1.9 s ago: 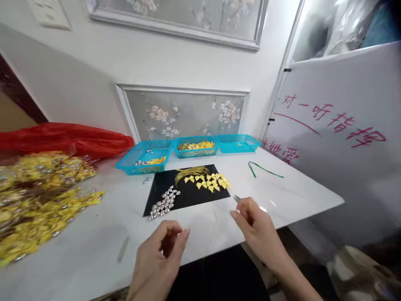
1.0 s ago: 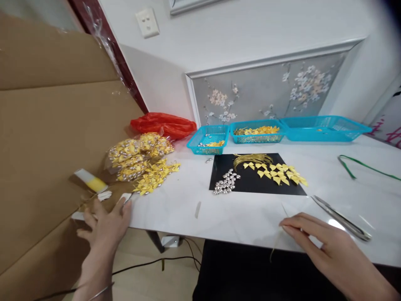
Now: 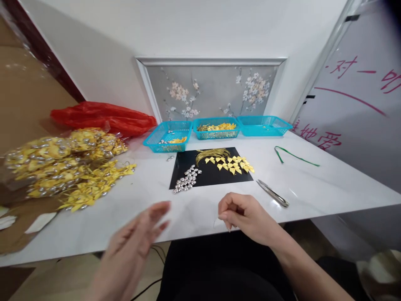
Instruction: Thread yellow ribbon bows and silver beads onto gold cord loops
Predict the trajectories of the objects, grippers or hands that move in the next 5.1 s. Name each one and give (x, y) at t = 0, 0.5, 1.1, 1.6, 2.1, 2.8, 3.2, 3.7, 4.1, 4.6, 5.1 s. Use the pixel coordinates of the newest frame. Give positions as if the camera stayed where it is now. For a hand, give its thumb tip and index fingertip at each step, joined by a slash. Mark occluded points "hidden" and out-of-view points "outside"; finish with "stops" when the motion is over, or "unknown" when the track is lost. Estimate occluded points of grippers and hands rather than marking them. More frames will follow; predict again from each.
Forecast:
thin gold cord with needle: (215, 222) (210, 209) (204, 220) (213, 239) (207, 222) (222, 218) (229, 204) (258, 183) (282, 207) (291, 194) (258, 185)
yellow ribbon bow: (210, 160) (210, 160) (210, 160) (210, 160) (210, 160) (210, 160) (210, 160) (210, 160) (209, 153) (220, 156) (232, 199)
left hand: (161, 208)/(173, 209) (202, 221)/(205, 219) (179, 211)/(181, 224) (227, 250)/(229, 266) (202, 221)/(190, 229) (197, 226)/(182, 230) (196, 224)/(182, 228) (222, 177)/(219, 177) (215, 148)/(212, 144) (232, 154)/(228, 158) (249, 197)/(239, 193)
right hand: (218, 212)/(222, 218) (211, 201)/(218, 203) (218, 213)/(212, 226) (218, 212)/(215, 230) (229, 217)/(225, 232) (249, 203)/(244, 209) (262, 183)/(263, 192) (285, 177)/(280, 190) (291, 192)/(290, 206) (288, 185)/(282, 184) (256, 196)/(255, 205)

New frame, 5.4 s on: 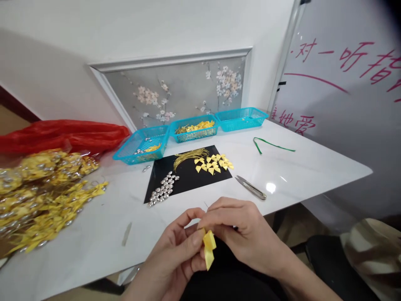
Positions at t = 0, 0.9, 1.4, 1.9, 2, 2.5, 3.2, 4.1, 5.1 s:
yellow ribbon bow: (208, 245) (174, 233) (180, 229) (192, 243) (192, 244) (189, 248) (186, 252) stops
left hand: (205, 231)/(204, 213) (179, 238)/(174, 226) (182, 234)/(177, 224) (183, 241)/(182, 239) (185, 241)/(185, 239) (186, 244)/(187, 241) (186, 245)/(188, 245) (186, 244)/(187, 239) (184, 244)/(188, 241)
right hand: (208, 220)/(196, 237) (204, 238)/(184, 242) (204, 239)/(190, 248) (213, 236)/(194, 245) (212, 237)/(193, 246) (210, 240)/(186, 250) (210, 238)/(184, 249) (210, 238)/(189, 254) (211, 240)/(191, 255)

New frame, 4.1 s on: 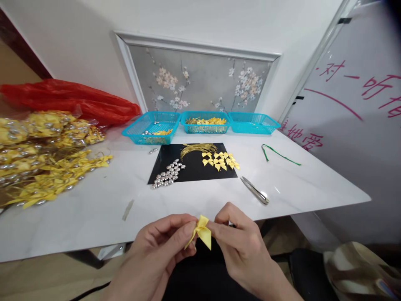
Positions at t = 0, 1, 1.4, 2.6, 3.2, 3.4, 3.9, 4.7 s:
thin gold cord with needle: hidden hidden hidden (192, 238) (212, 227) (206, 229) (203, 227) (198, 221)
yellow ribbon bow: (201, 230) (200, 231) (200, 231) (185, 211) (189, 209) stops
silver bead: hidden hidden hidden hidden hidden hidden (157, 185) (174, 205)
left hand: (200, 223)/(197, 221) (196, 224)/(196, 223) (196, 226)/(196, 224) (184, 207)/(184, 204) (187, 206)/(191, 207) (170, 197)/(175, 197) (160, 185)/(159, 182) (176, 208)/(167, 197)
right hand: (219, 224)/(197, 235) (219, 226)/(198, 236) (215, 225)/(197, 236) (211, 245)/(206, 270) (233, 208)/(230, 218) (225, 209)/(224, 218) (216, 210)/(216, 220) (208, 211)/(209, 220)

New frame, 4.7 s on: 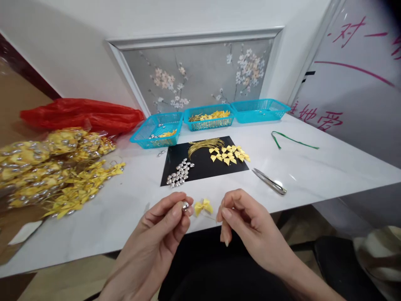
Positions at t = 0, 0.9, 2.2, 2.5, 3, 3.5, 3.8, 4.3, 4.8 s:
thin gold cord with needle: (213, 219) (207, 216) (223, 214) (225, 211) (223, 206) (213, 219) stops
yellow ribbon bow: (203, 207) (203, 207) (203, 207) (203, 207) (210, 202) (204, 207) (206, 211) (209, 211) (209, 216)
silver bead: (186, 207) (202, 214) (208, 213) (210, 211) (210, 211) (208, 224) (211, 223) (215, 221) (214, 225)
left hand: (189, 208)/(179, 198) (203, 214)/(196, 205) (206, 212)/(207, 212) (202, 207)/(204, 205) (206, 206)/(207, 209) (200, 209)/(193, 198) (199, 215)/(188, 208) (194, 218)/(187, 215) (193, 222)/(189, 219)
right hand: (222, 207)/(224, 217) (213, 211)/(205, 219) (239, 183)/(237, 198) (238, 184)/(236, 196) (237, 194)/(232, 192) (231, 217)/(214, 222) (229, 216)/(212, 216) (232, 221)/(215, 219) (233, 219)/(214, 222)

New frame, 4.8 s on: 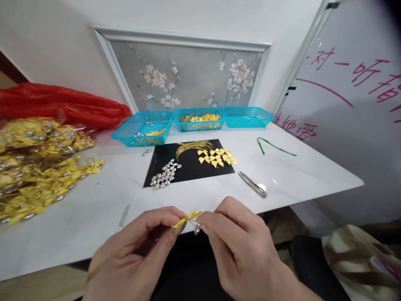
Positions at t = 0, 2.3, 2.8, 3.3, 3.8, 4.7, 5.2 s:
thin gold cord with needle: (194, 222) hidden (194, 243) (175, 229) (173, 223) (170, 217) (171, 214)
yellow ribbon bow: (187, 219) (192, 233) (190, 231) (176, 213) (172, 205) (159, 200) (154, 203)
silver bead: (197, 229) hidden (199, 251) (179, 240) (177, 234) (174, 226) (181, 218)
right hand: (215, 222)/(196, 226) (196, 234)/(197, 241) (187, 217)/(186, 223) (207, 193)/(197, 189) (194, 220)/(182, 225) (180, 230)/(182, 241) (184, 212)/(188, 223)

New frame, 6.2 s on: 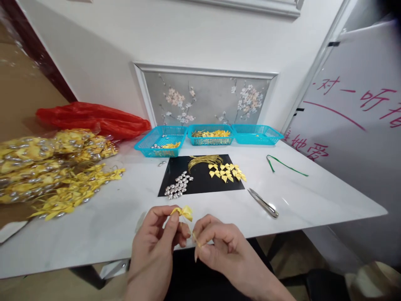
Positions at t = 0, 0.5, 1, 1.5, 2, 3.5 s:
thin gold cord with needle: (195, 239) (205, 236) (207, 227) (205, 224) (191, 249) (196, 231)
yellow ribbon bow: (182, 212) (170, 212) (160, 209) (156, 206) (184, 220) (191, 226)
silver bead: (191, 240) (184, 241) (186, 232) (182, 226) hidden (195, 240)
left hand: (185, 209)/(176, 213) (176, 210)/(166, 214) (159, 212)/(156, 212) (155, 211)/(152, 209) (183, 222)/(174, 222) (183, 232)/(182, 233)
right hand: (198, 248)/(201, 265) (220, 218)/(221, 240) (232, 225)/(223, 235) (239, 223)/(240, 234) (210, 248)/(193, 261) (210, 233)/(198, 240)

